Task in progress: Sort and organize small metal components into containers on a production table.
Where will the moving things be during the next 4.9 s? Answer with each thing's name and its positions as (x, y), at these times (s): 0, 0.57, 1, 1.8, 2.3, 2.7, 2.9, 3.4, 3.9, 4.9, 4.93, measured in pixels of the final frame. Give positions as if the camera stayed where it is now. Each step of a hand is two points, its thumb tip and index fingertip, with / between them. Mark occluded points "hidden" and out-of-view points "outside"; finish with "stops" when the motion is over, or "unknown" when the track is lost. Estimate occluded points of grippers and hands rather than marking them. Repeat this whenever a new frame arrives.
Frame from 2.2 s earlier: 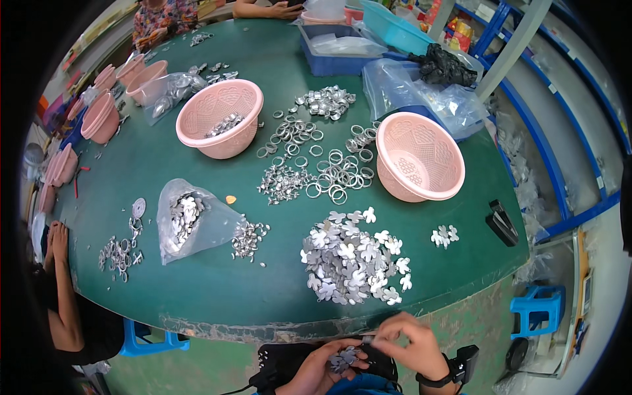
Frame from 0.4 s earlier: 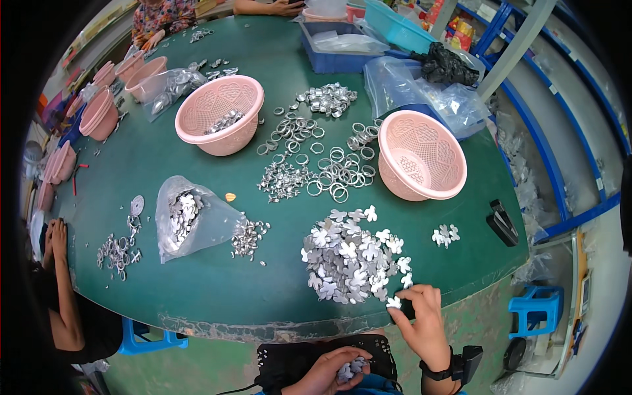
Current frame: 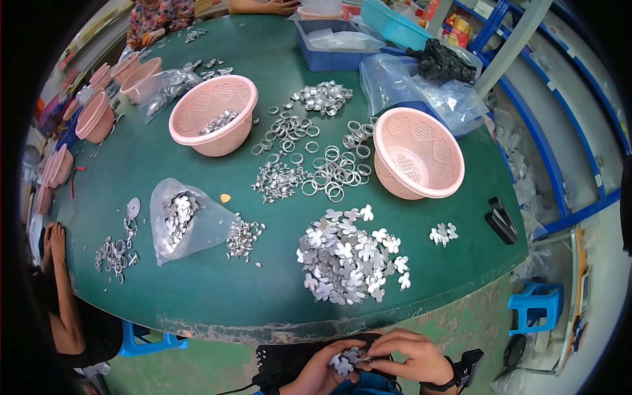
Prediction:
silver flower-shaped piece: hidden hidden hidden hidden hidden hidden hidden hidden (385, 292) (396, 310) (401, 306)
left hand: (344, 343)/(364, 344) (341, 345)/(366, 348) (335, 339)/(363, 345) (331, 343)/(356, 354) (334, 339)/(362, 347) (334, 336)/(364, 340) (334, 336)/(362, 340) (336, 334)/(362, 338) (340, 348)/(352, 344) (339, 342)/(358, 348) (340, 343)/(358, 348)
right hand: (378, 352)/(381, 344) (400, 295)/(412, 280) (397, 306)/(402, 295) (403, 280)/(412, 266) (391, 306)/(395, 291) (383, 339)/(389, 325) (382, 305)/(390, 295) (374, 347)/(382, 336) (384, 302)/(394, 292) (393, 314)/(399, 300) (395, 312)/(401, 299)

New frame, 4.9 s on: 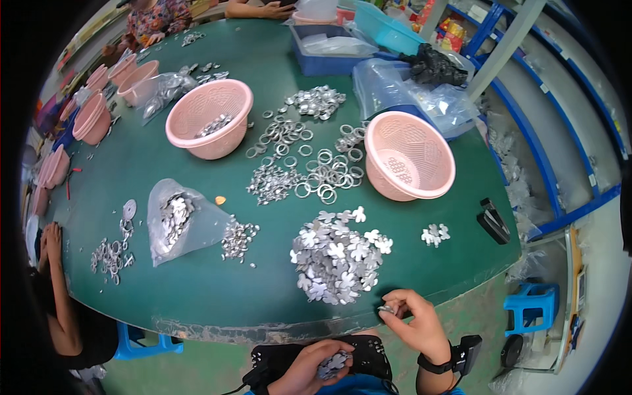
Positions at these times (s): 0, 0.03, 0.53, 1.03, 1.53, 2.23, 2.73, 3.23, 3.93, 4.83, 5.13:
handful of silver flower-shaped pieces: (333, 365) (332, 366) (330, 364) (331, 364) (330, 364) (336, 361) (329, 361) (334, 353) (324, 320) (206, 215) hidden
clear plastic bag of metal pieces: (183, 221) (183, 221) (183, 221) (183, 221) (183, 221) (183, 221) (183, 221) (183, 221) (183, 221) (172, 224) (169, 228)
silver flower-shaped piece: (386, 309) (391, 305) (405, 289) (416, 279) (427, 269) stops
left hand: (331, 342)/(351, 348) (332, 343)/(351, 348) (343, 350)/(352, 346) (346, 355)/(353, 349) (345, 352)/(350, 347) (335, 339)/(356, 338) (335, 346)/(346, 340) (320, 327)/(352, 326) (298, 321)/(307, 284) (198, 240)/(204, 256) (193, 246)/(205, 259)
right hand: (384, 313)/(389, 300) (386, 312)/(391, 298) (411, 288)/(410, 280) (410, 282)/(417, 270) (370, 296)/(374, 283) (371, 317)/(382, 306) (374, 298)/(378, 290) (366, 339)/(368, 318) (341, 283)/(318, 274) (202, 179)/(189, 186) (182, 186)/(181, 194)

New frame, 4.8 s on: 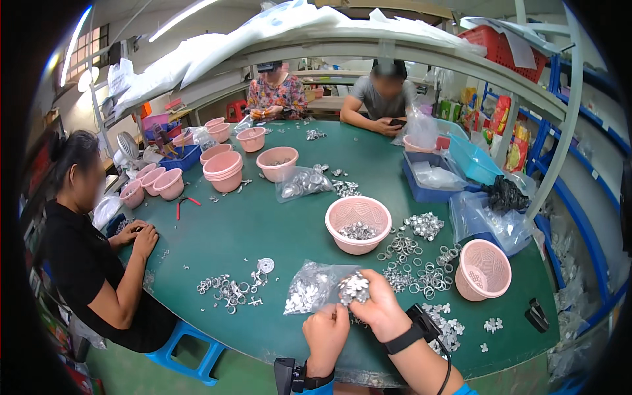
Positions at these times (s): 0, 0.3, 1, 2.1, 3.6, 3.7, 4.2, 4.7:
left hand: (339, 304)/(336, 316) (336, 307)/(338, 318) (408, 374)/(402, 379) (412, 380)/(405, 382) (399, 378)/(403, 381) (399, 376)/(405, 379) (392, 378)/(393, 383) (402, 369)/(413, 378)
right hand: (356, 266)/(346, 268) (345, 267)/(335, 271) (422, 376)/(438, 355) (448, 381)/(450, 374) (435, 379)/(443, 370) (435, 381)/(442, 372) (430, 371)/(439, 362) (425, 381)/(426, 371)

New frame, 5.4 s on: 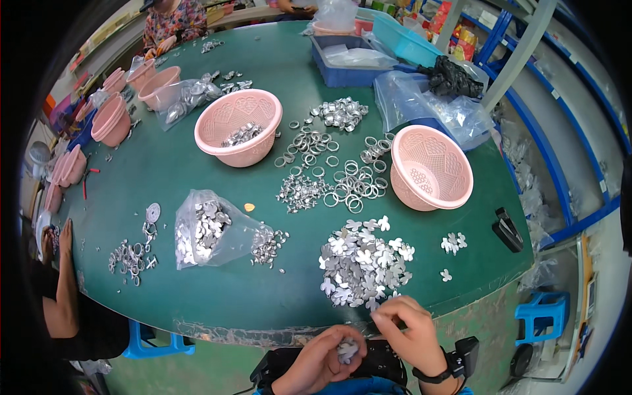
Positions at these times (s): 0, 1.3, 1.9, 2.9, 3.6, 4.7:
right hand: (373, 327)/(373, 316) (380, 305)/(387, 287) (384, 339)/(378, 329) (383, 322)/(382, 314) (372, 337)/(377, 330) (382, 316)/(381, 310)

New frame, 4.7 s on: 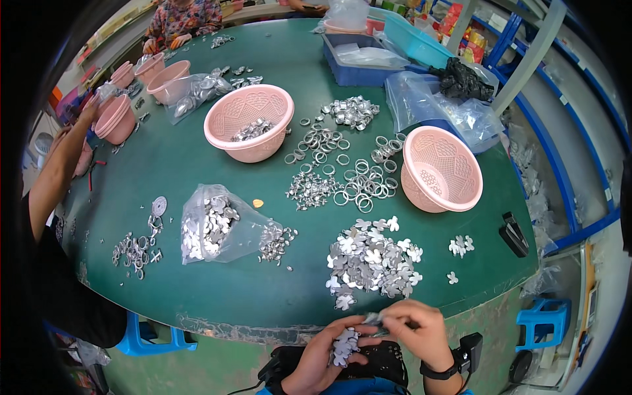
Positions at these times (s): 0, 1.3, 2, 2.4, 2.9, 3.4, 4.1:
handful of silver flower-shaped pieces: (345, 348) (329, 350) (327, 350) (327, 351) (314, 347) (322, 345) (336, 342)
left hand: (339, 324)/(362, 322) (324, 327)/(339, 331) (322, 326)/(337, 333) (319, 325)/(337, 329) (304, 322)/(318, 327) (315, 322)/(327, 326) (333, 316)/(346, 319)
right hand: (388, 317)/(387, 311) (353, 319)/(359, 307) (355, 302)/(360, 291) (356, 298)/(356, 289) (348, 315)/(346, 295) (359, 318)/(366, 309) (386, 292)/(386, 288)

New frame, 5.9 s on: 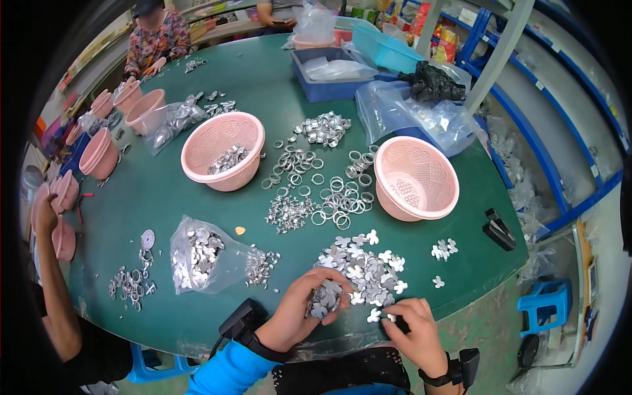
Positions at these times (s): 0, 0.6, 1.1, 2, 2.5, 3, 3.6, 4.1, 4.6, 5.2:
handful of silver flower-shaped pieces: (324, 299) (335, 309) (327, 306) (325, 303) (323, 302) (331, 321) (327, 309) (325, 308) stops
left hand: (320, 272)/(342, 282) (328, 275)/(360, 286) (342, 301)/(345, 293) (335, 296)/(338, 287) (332, 294)/(338, 284) (338, 290)/(358, 305) (336, 291)/(340, 291) stops
right hand: (389, 322)/(390, 313) (377, 315)/(386, 305) (392, 321)/(402, 313) (400, 314)/(401, 303) (392, 331)/(398, 317) (376, 310)/(384, 297) (381, 303)/(385, 294) (391, 321)/(394, 313) (390, 328)/(392, 319) (381, 325)/(389, 315)

